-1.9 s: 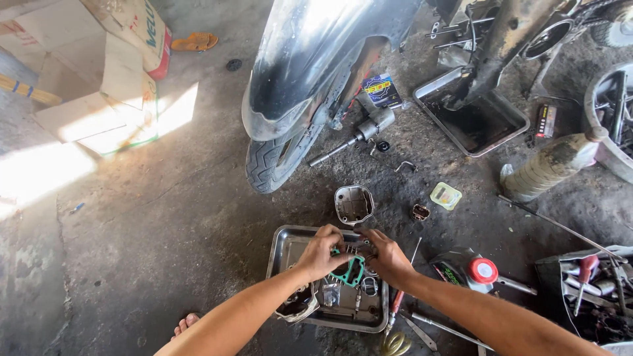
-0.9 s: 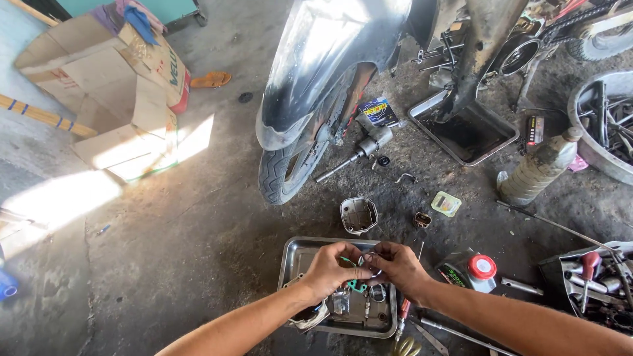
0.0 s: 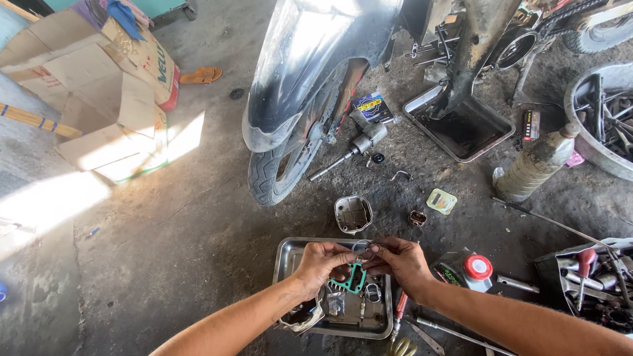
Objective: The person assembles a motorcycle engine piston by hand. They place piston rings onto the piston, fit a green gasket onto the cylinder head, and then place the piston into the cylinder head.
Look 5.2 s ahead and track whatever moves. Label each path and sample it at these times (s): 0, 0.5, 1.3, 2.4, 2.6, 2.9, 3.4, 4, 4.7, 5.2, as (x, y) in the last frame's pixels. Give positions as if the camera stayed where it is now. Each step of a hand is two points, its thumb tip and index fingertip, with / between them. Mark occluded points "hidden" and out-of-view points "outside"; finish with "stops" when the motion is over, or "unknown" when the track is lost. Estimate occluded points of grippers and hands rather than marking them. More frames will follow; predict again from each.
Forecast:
silver piston: (373, 293) (373, 293) (373, 293) (373, 293) (373, 293) (373, 293) hidden hidden (426, 243) (462, 232)
thin metal piston rings: (363, 251) (356, 248) (318, 242) (363, 252) (369, 254) (376, 254) (432, 236) (605, 210) hidden hidden
left hand: (351, 258)/(352, 256) (345, 255)/(344, 251) (314, 247)/(312, 247) (352, 259)/(351, 258) (357, 247)/(360, 254) (370, 243)/(373, 250) (375, 300)/(370, 283) (369, 292)/(368, 282) (415, 237)/(423, 236) (443, 227)/(457, 220)
right hand: (375, 249)/(370, 248) (371, 247)/(369, 245) (345, 277)/(344, 270) (362, 259)/(358, 244) (370, 256)/(366, 248) (378, 253)/(375, 237) (428, 236)/(434, 224) (566, 219)/(562, 210) outside outside

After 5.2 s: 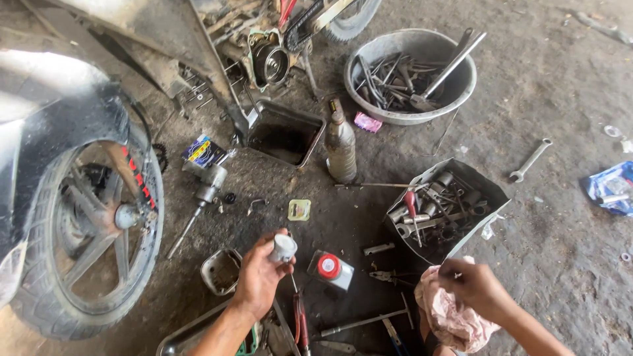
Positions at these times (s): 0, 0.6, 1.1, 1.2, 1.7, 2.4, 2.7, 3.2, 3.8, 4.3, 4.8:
silver piston: (283, 248) (266, 261) (272, 286) (273, 284) (282, 285) (299, 282) (318, 288) (331, 299) (336, 296) (310, 289) (291, 294)
T-handle socket wrench: (368, 321) (368, 321) (368, 321) (368, 321) (368, 321) (370, 305) (352, 316) (356, 325) (366, 312) (369, 316) (401, 287)
left hand: (271, 249)/(285, 233) (252, 244)/(274, 246) (261, 278)/(273, 265) (262, 277)/(274, 264) (268, 276)/(280, 265) (277, 273)/(297, 265) (297, 281)/(313, 272) (311, 288)/(320, 281) (311, 289)/(333, 279) (285, 282)/(296, 278) (272, 277)/(287, 279)
right hand: (444, 285)/(443, 282) (443, 235)/(438, 236) (391, 288)/(396, 289) (394, 309)/(401, 304) (407, 311)/(397, 290) (360, 315)/(355, 294) (345, 323)/(334, 302) (340, 327)/(334, 318) (353, 319)/(346, 303) (363, 325)/(359, 316) (423, 265)/(422, 264)

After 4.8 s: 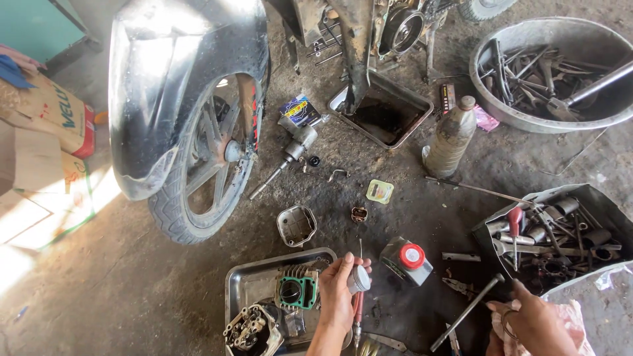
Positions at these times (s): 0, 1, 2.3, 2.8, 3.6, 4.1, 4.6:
silver piston: (359, 279) (379, 307) outside outside outside hidden hidden
T-handle socket wrench: (468, 311) (465, 285) (465, 285) (465, 285) hidden hidden hidden
left hand: (350, 257)/(362, 264) (344, 317)/(341, 301) outside outside outside outside outside
right hand: (504, 298)/(501, 296) (391, 325)/(381, 293) (542, 285)/(539, 275) (435, 296)/(439, 282) outside/(230, 354) outside (254, 341)/(245, 337)

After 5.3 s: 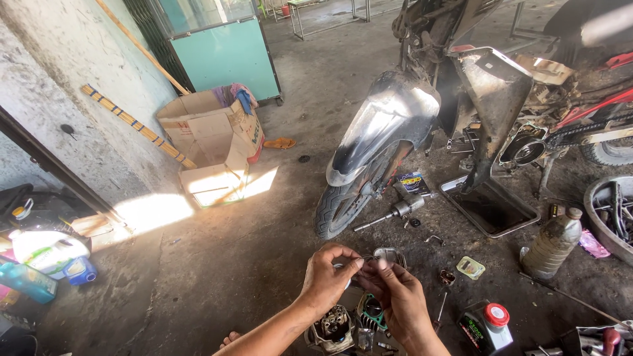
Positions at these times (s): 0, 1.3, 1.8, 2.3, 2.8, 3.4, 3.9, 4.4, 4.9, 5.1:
silver piston: hidden (343, 280) (345, 270) (361, 278) (361, 277) (363, 262) (371, 261) (371, 260) (372, 264) (375, 265)
thin metal piston rings: (370, 269) (372, 260) (386, 266) (394, 266) (397, 264) (378, 274) (380, 268) (380, 264) stops
left hand: (363, 266)/(357, 267) (362, 261)/(362, 257) (343, 256)/(362, 242) (351, 285)/(375, 243) (350, 282)/(372, 238) (357, 254)/(368, 243) (370, 265)/(374, 244) (372, 269)/(373, 247) (368, 263)/(375, 246) (368, 260)/(375, 244)
right hand: (385, 265)/(374, 266) (382, 270)/(386, 251) (397, 266)/(394, 252) (406, 259)/(406, 252) (407, 261)/(411, 248) (378, 282)/(383, 276) (380, 280)/(383, 273) (383, 280)/(381, 271) (381, 282)/(385, 270) (375, 286)/(387, 273)

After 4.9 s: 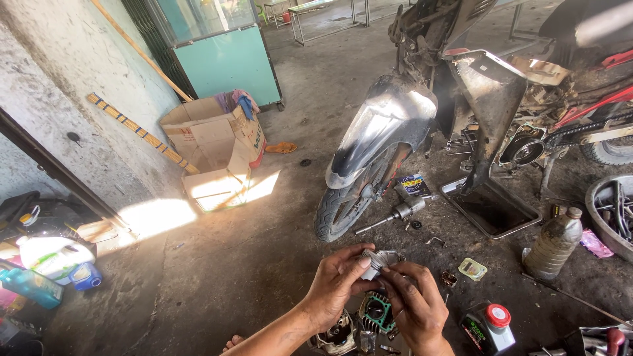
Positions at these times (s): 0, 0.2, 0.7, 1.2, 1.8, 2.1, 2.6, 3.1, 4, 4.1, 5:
silver piston: (372, 266) (375, 267) (374, 268) (383, 272) (385, 270) (384, 271) (391, 267) (388, 270) (384, 270) (384, 270) (356, 281)
thin metal piston rings: (379, 263) (380, 262) (380, 264) (383, 264) (385, 262) (385, 261) (395, 261) (392, 265) (391, 267) (391, 267) (398, 277)
left hand: (368, 264)/(375, 248) (368, 262)/(376, 246) (370, 260)/(376, 251) (376, 287)/(375, 262) (379, 281)/(369, 259) (378, 277)/(368, 260) (383, 283)/(381, 253) (384, 283)/(378, 259) (395, 288)/(384, 256) (394, 288)/(382, 255) (362, 262)/(367, 263)
right hand: (381, 283)/(385, 272) (375, 288)/(387, 274) (377, 287)/(388, 273) (392, 289)/(402, 275) (393, 287)/(405, 272) (394, 286)/(404, 272) (392, 288)/(410, 277) (389, 290)/(408, 282) (381, 290)/(405, 283) (382, 290)/(405, 282) (385, 274)/(394, 255)

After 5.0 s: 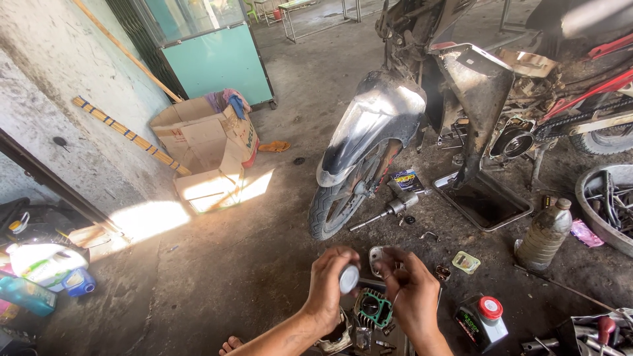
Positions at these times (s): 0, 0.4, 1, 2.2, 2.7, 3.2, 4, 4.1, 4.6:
silver piston: (348, 279) hidden hidden (341, 282) (343, 286) (353, 268) (357, 261) (357, 262) (363, 265)
thin metal piston rings: (390, 273) (385, 279) (369, 269) (365, 257) (369, 260) (386, 267) (373, 277) stops
left hand: (353, 260)/(359, 260) (381, 295)/(374, 293) (362, 270)/(357, 268) (353, 259)/(352, 259) (359, 264)/(356, 266) (353, 265)/(359, 246) (362, 278)/(353, 245) (363, 282)/(353, 249) (370, 286)/(350, 262)
right hand: (377, 270)/(385, 251) (382, 277)/(384, 256) (385, 268)/(379, 269) (395, 284)/(398, 272) (384, 280)/(379, 269) (390, 267)/(394, 257) (375, 292)/(378, 286) stops

